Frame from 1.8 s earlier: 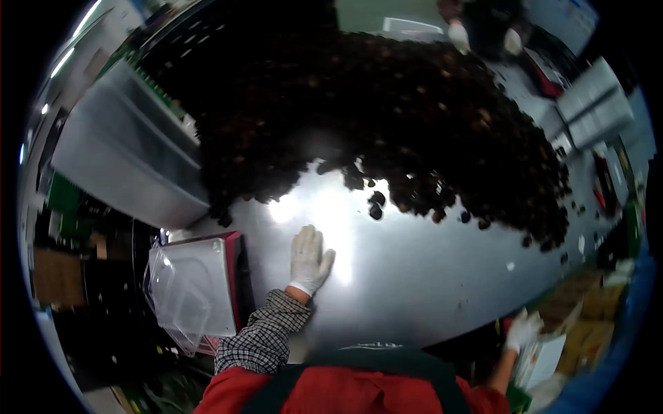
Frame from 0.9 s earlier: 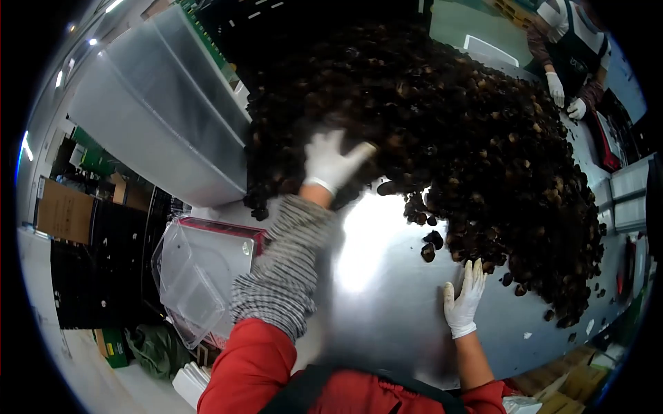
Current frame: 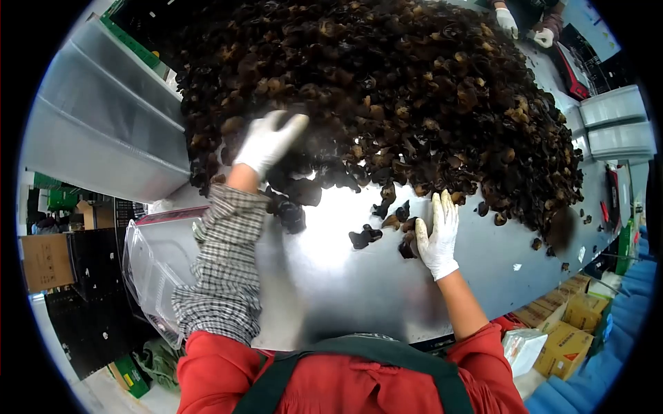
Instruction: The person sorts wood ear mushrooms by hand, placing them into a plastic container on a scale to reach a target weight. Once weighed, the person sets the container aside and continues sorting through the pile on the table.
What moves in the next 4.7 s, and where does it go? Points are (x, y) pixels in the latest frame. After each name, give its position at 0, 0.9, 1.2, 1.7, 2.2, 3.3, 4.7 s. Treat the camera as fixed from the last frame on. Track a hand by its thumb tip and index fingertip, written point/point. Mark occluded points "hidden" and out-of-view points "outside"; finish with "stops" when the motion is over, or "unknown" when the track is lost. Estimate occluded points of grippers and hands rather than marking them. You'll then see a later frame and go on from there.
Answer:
handful of wood ear mushrooms: hidden (348, 190) (326, 203) (327, 232) (346, 266) (352, 266) (346, 265)
left hand: (298, 119)/(274, 111) (329, 183)/(320, 160) (285, 153)/(254, 138) (299, 260)/(273, 231) (322, 321)/(309, 294) (319, 246)/(291, 214) (280, 281)/(268, 260)
right hand: (420, 222)/(437, 195) (368, 176)/(363, 156) (335, 141)/(341, 114) (362, 237)/(358, 209) (369, 326)/(361, 307) (387, 244)/(397, 213) (351, 216)/(344, 205)

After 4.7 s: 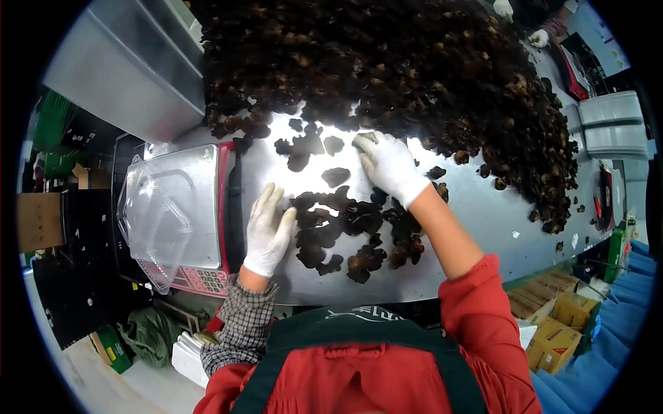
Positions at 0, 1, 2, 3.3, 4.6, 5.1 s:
small brown wood ear cluster: (405, 248) (405, 248) (430, 262) hidden hidden hidden
large dark wood ear cluster: (365, 262) (365, 262) (365, 262) (365, 262) (365, 262) (387, 239)
left hand: (290, 212)/(280, 190) (319, 265)/(290, 226) (296, 262)/(279, 237) (300, 263)/(279, 237) stops
right hand: (366, 154)/(360, 144) (451, 228)/(450, 218) (438, 267)/(440, 262) (463, 279)/(464, 274) (426, 239)/(421, 232) (394, 242)/(387, 233)

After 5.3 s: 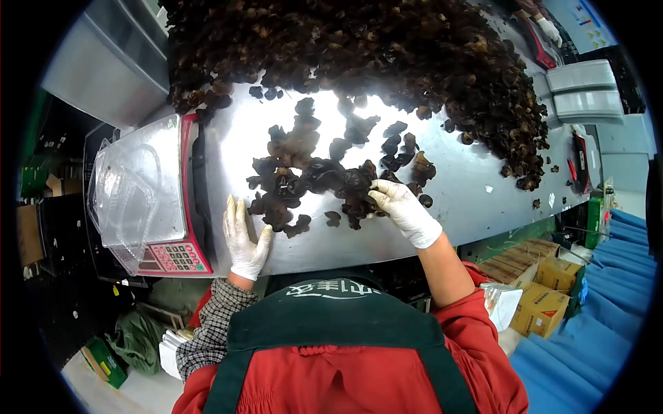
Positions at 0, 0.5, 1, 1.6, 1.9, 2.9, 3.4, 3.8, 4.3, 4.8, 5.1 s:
brown wood ear piece: hidden hidden hidden (281, 144) (281, 144) (295, 156) (314, 179) hidden hidden hidden hidden
ruffled wood ear piece: hidden hidden hidden hidden hidden (372, 174) (362, 178) (453, 280) hidden hidden hidden
left hand: (268, 226)/(240, 200) (268, 226)/(240, 200) (271, 228)/(243, 199) (274, 229)/(240, 200) (276, 225)/(242, 195) (290, 152)/(296, 152) (308, 181)/(317, 178) (419, 254)/(421, 232) (407, 171)/(406, 169) (305, 269)/(265, 226) (315, 257)/(270, 213)
right hand: (367, 195)/(356, 190) (390, 194)/(364, 188) (410, 212)/(410, 198) (320, 159)/(315, 147) (337, 162)/(337, 160) (393, 177)/(393, 170) (363, 191)/(362, 183) (462, 279)/(465, 263) (469, 220)/(468, 212) (436, 203)/(447, 180) (407, 193)/(412, 171)

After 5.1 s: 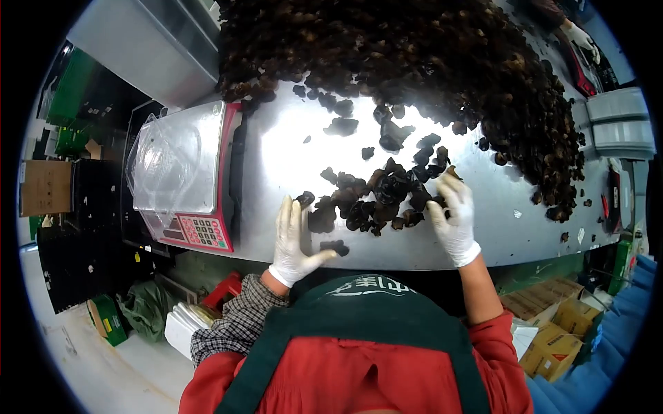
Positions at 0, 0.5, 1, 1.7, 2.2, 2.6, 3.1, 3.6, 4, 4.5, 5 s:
handful of wood ear mushrooms: (378, 195) (378, 195) (378, 195) (378, 195) (404, 184) (404, 188) (410, 172) (295, 101) (138, 177) (164, 181) (164, 181)
dark wood ear piece: (322, 216) (323, 222) (388, 233) hidden hidden hidden hidden hidden hidden hidden hidden
left hand: (332, 253)/(296, 202) (297, 244)/(264, 216) (369, 245)/(372, 230) (327, 261)/(301, 212) (374, 227)/(362, 153) (374, 238)/(382, 164) (397, 187)/(409, 146) (304, 114)/(301, 74) (139, 188)/(134, 166) (143, 203)/(127, 167) (101, 207)/(97, 193)
right hand: (430, 203)/(437, 181) (334, 204)/(327, 203) (405, 221)/(408, 215) (473, 268)/(480, 248) (421, 187)/(444, 133) (415, 232)/(424, 170) (408, 188)/(417, 147) (293, 111)/(294, 80) (136, 188)/(133, 157) (151, 166)/(151, 126) (166, 173)/(162, 163)

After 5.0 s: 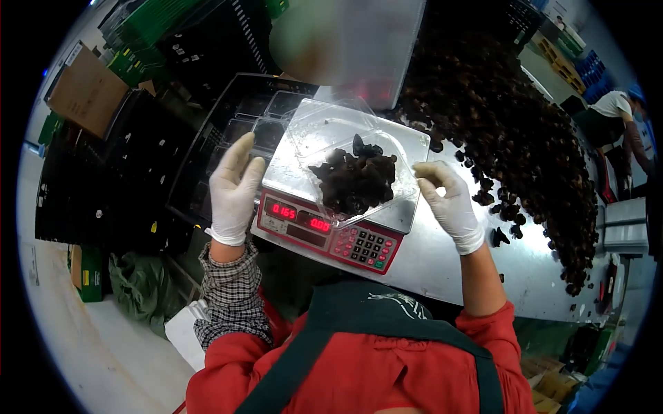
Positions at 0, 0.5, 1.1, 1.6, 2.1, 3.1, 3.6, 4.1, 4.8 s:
clear plastic clamshell container: (347, 166) (347, 166) (354, 162) (364, 178) (368, 178) (337, 149) (229, 140) (245, 91) hidden
handful of wood ear mushrooms: (355, 179) (352, 176) (353, 176) (365, 173) (365, 174) (333, 147) (227, 140) (246, 92) hidden
left hand: (262, 159)/(251, 135) (340, 199)/(331, 161) (318, 220)/(322, 208) (331, 215)/(329, 211) (316, 201)/(325, 205) (282, 194)/(283, 174) (228, 144)/(231, 148) (227, 81)/(230, 81) outside
right hand: (420, 182)/(415, 168) (372, 181)/(365, 173) (384, 87)/(376, 99) (409, 187)/(417, 173) (422, 191)/(414, 188) (388, 187)/(392, 178) (437, 172)/(433, 166) (504, 231)/(501, 233) (482, 284)/(479, 281)

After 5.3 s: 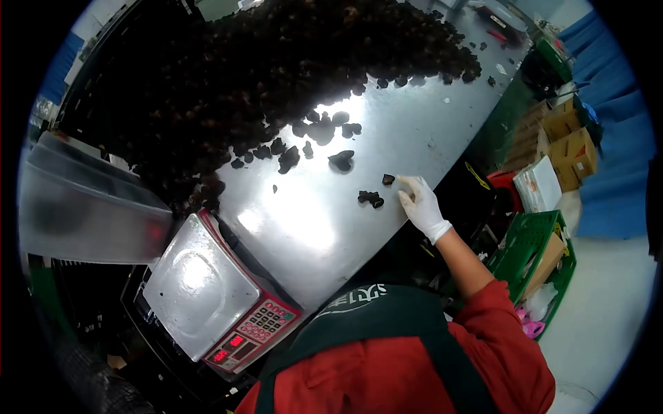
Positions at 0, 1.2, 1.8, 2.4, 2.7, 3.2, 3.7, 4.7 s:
handful of wood ear mushrooms: hidden hidden (291, 119) (315, 139) (334, 156) (325, 173) (333, 169) (333, 169)
right hand: (401, 195)/(399, 181) (331, 143)/(313, 134) (301, 115)/(289, 102) (287, 111)/(280, 98) (365, 160)/(347, 146) (349, 163)/(335, 150) (270, 147)/(262, 141) (407, 152)/(401, 150)

